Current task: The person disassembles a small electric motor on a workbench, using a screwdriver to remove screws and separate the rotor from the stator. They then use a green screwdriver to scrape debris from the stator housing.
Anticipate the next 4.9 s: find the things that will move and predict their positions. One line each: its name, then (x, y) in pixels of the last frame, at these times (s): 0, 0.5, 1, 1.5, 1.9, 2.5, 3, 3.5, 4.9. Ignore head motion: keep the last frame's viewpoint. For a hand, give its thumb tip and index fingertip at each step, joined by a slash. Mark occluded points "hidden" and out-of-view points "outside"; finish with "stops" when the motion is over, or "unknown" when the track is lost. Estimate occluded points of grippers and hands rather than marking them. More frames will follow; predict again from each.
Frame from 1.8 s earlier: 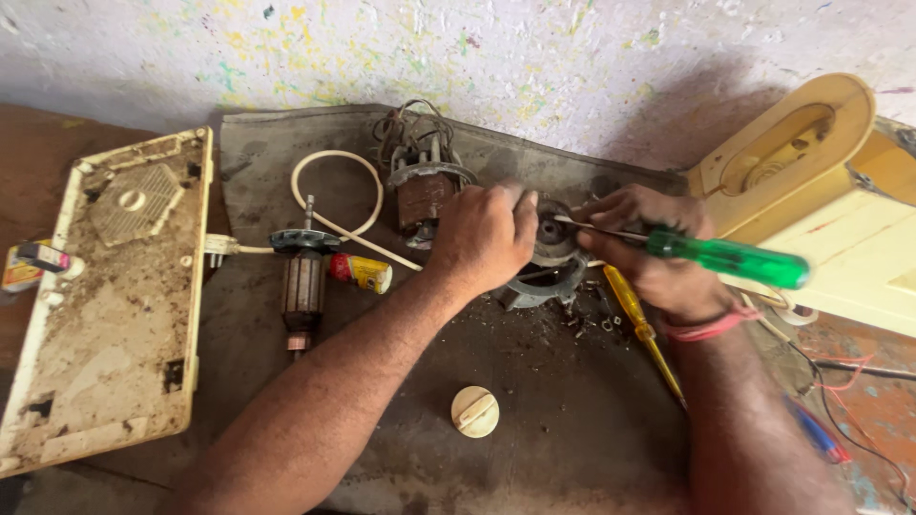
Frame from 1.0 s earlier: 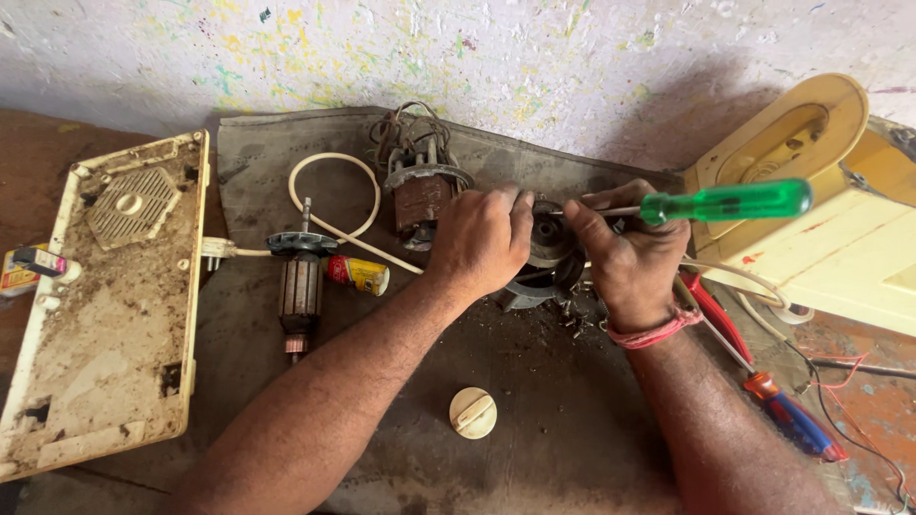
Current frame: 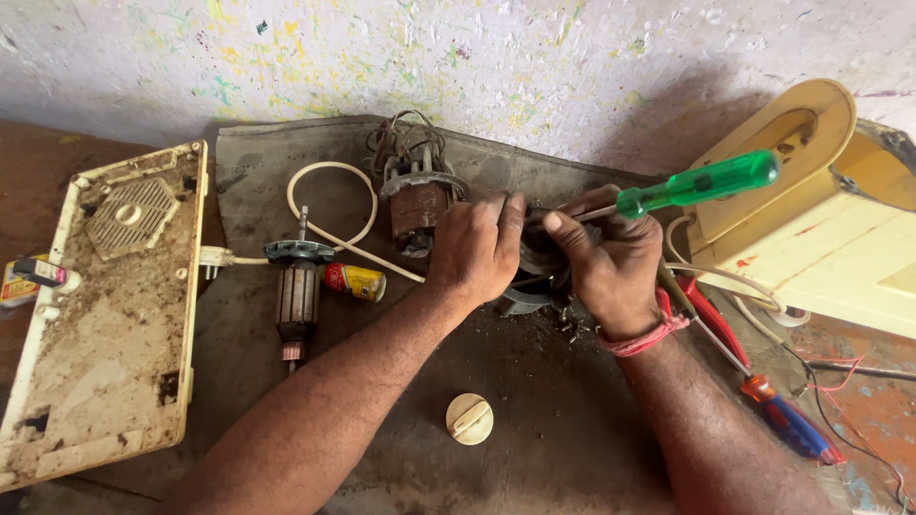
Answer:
green-handled screwdriver: (641, 200) (650, 212) (630, 227) (637, 217) (651, 211) (646, 218) (645, 226) (670, 216) (660, 212)
right hand: (553, 217)/(563, 215) (554, 209)/(569, 217) (550, 214)/(572, 224) (550, 225)/(573, 226) (561, 219)/(580, 218) (552, 222)/(571, 224) (558, 222)/(574, 226) (572, 253)/(585, 253) (563, 243)/(577, 245)

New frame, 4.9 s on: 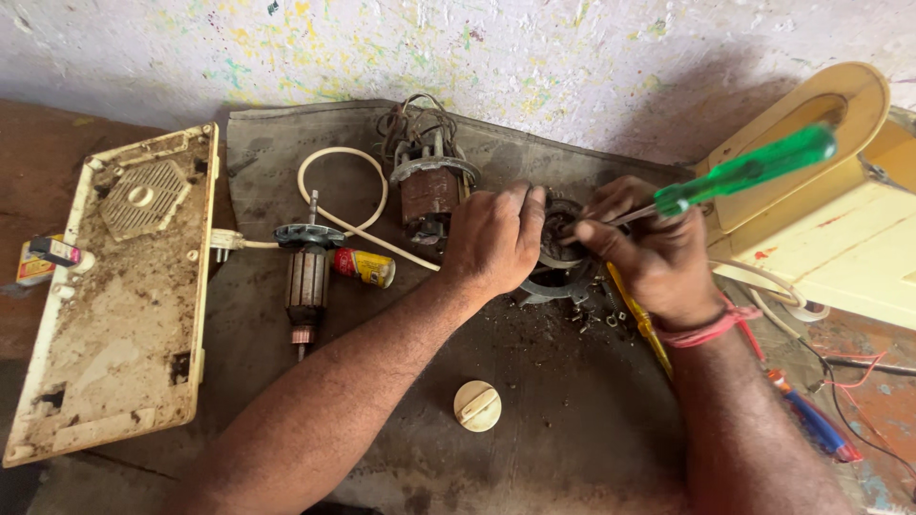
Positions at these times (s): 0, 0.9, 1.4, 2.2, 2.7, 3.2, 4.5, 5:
green-handled screwdriver: (678, 197) (672, 207) (686, 197) (692, 200) (793, 176) (838, 172) (768, 180) (680, 205)
grey metal motor housing: (554, 253) (552, 251) (554, 250) (557, 247) (561, 248) (587, 151) (554, 217) (550, 207)
left hand: (538, 191)/(532, 211) (534, 188)/(532, 213) (533, 188)/(531, 214) (535, 190)/(532, 207) (550, 198)/(535, 214) (595, 226)/(592, 203) (550, 183)/(531, 184) (576, 221)/(522, 158)
right hand: (577, 229)/(591, 232) (571, 226)/(587, 227) (583, 225)/(600, 225) (589, 222)/(602, 220) (687, 177)/(698, 187) (732, 155)/(740, 168) (672, 171)/(674, 181) (596, 192)/(600, 180)

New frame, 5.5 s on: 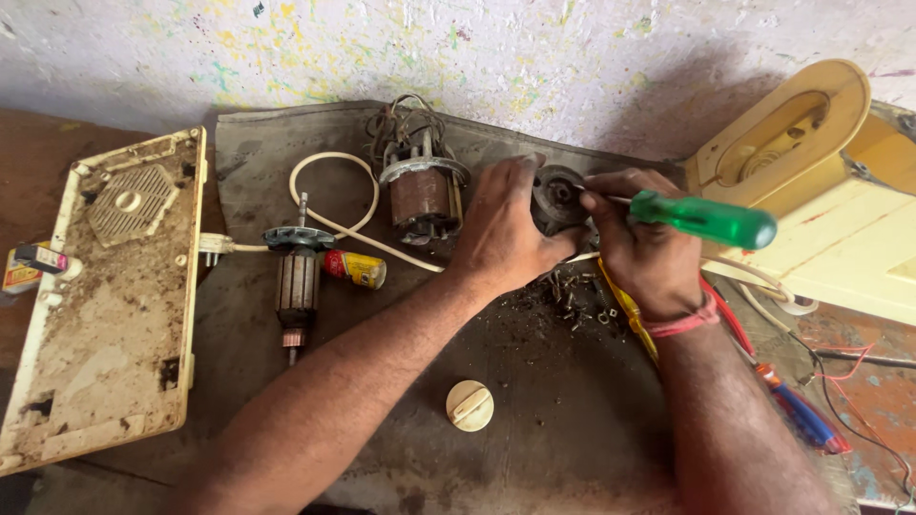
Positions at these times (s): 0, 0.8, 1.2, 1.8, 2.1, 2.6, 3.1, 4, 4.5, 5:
green-handled screwdriver: (654, 209) (656, 213) (656, 210) (635, 205) (693, 155) (682, 154) (652, 204) (685, 159) (648, 176) (646, 160)
grey metal motor housing: (555, 210) (558, 217) (564, 221) (562, 218) (570, 224) (574, 224) (568, 220) (580, 228) stops
left hand: (582, 238)/(539, 155) (580, 246)/(542, 166) (582, 249)/(547, 168) (582, 255)/(553, 166) (587, 254)/(556, 168) (590, 256)/(557, 169) (587, 251)/(553, 165) (595, 264)/(567, 172) (585, 266)/(565, 171) (586, 265)/(567, 176)
right hand: (590, 196)/(595, 185) (581, 196)/(581, 189) (586, 197)/(589, 192) (578, 196)/(578, 196) (614, 183)/(615, 191) (610, 189)/(609, 189) (598, 203)/(600, 197) (612, 190)/(615, 195) (600, 195)/(609, 189) (599, 198)/(608, 198)

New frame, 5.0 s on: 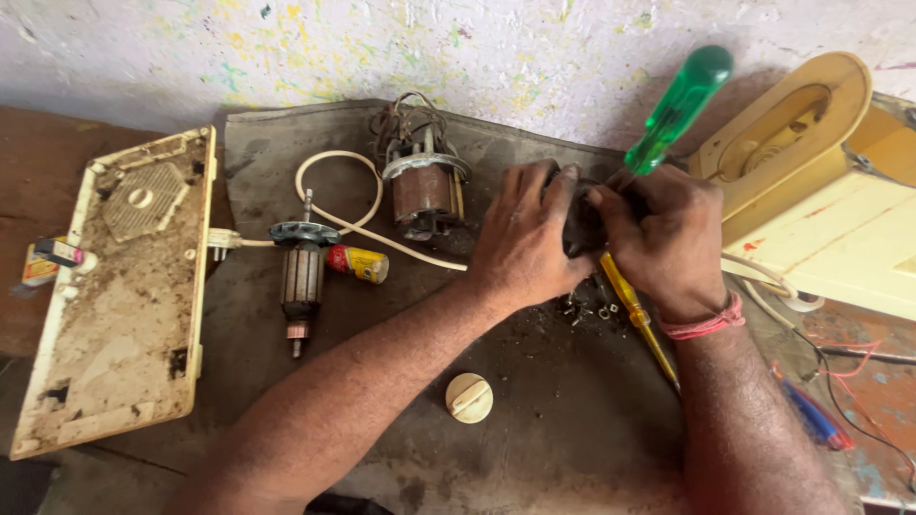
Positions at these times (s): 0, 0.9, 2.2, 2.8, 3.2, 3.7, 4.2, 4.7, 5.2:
green-handled screwdriver: (647, 153) (640, 176) (749, 144) (656, 133) (687, 120) (709, 117) (803, 153) (737, 189) (811, 185)
grey metal motor housing: (580, 226) (577, 226) (562, 210) (579, 237) (581, 231) (579, 234) (571, 201) (556, 219) (551, 226)
left hand: (588, 260)/(568, 170) (590, 260)/(564, 168) (573, 276)/(534, 142) (534, 160)/(552, 206) (528, 154)/(567, 203) (543, 163)/(555, 213) (584, 240)/(545, 133) (591, 230)/(575, 186) (522, 165)/(517, 135)
right hand: (600, 192)/(609, 192) (601, 200)/(610, 193) (660, 163)/(658, 188) (638, 179)/(634, 192) (649, 172)/(639, 180) (667, 162)/(657, 177) (687, 160)/(707, 158) (629, 203)/(632, 203) (709, 165)/(707, 166)

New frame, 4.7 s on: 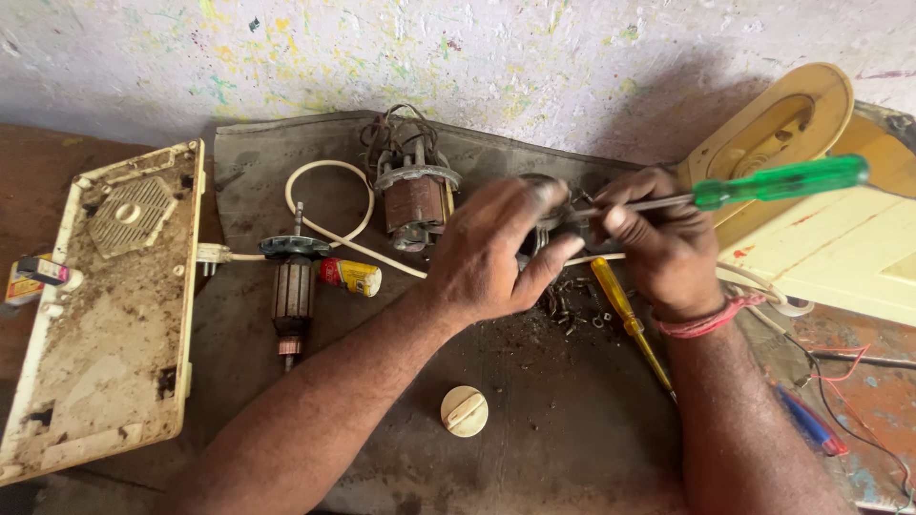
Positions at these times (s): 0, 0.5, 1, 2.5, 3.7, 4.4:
green-handled screwdriver: (717, 193) (789, 189) (649, 221) (683, 185) (671, 196) (685, 191)
grey metal motor housing: (541, 226) (537, 233) (542, 229) (561, 243) stops
left hand: (575, 237)/(559, 193) (507, 173)/(501, 144) (572, 257)/(516, 135) (600, 297)/(559, 158) stops
right hand: (613, 209)/(616, 209) (690, 170)/(688, 171) (572, 202)/(576, 188) (583, 208)/(594, 219) (577, 229)/(585, 228) (594, 235)/(602, 234)

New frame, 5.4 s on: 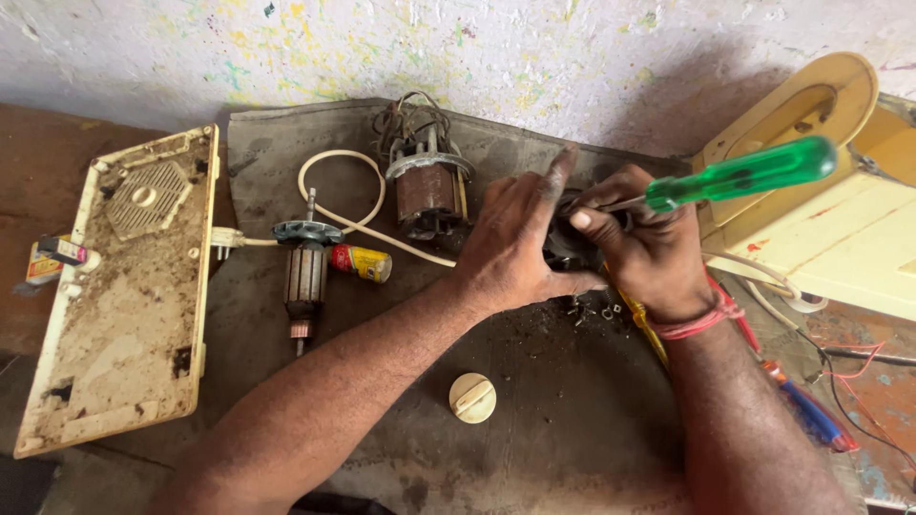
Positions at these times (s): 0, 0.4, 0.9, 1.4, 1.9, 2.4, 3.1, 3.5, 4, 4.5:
green-handled screwdriver: (671, 193) (671, 190) (687, 186) (688, 189) (690, 193) (662, 253) (695, 207) (742, 177) (679, 205) (689, 169)
grey metal motor housing: (567, 237) (560, 235) (563, 235) (561, 234) (561, 234) (561, 235) (561, 234) (565, 231) (548, 197) (551, 198)
left hand: (607, 293)/(567, 148) (601, 284)/(552, 140) (595, 280)/(557, 169) (595, 278)/(554, 174) (594, 278)/(550, 170) (594, 276)/(553, 172) (594, 280)/(550, 171) (578, 263)/(560, 182) (570, 248)/(549, 157) (569, 250)/(551, 162)
right hand: (580, 218)/(589, 215) (575, 216)/(588, 216) (586, 212)/(599, 219) (583, 214)/(602, 225) (583, 213)/(602, 223) (576, 241)/(581, 228) (607, 213)/(616, 217) (649, 179)/(641, 192) (599, 205)/(603, 195) (602, 184)/(604, 195)

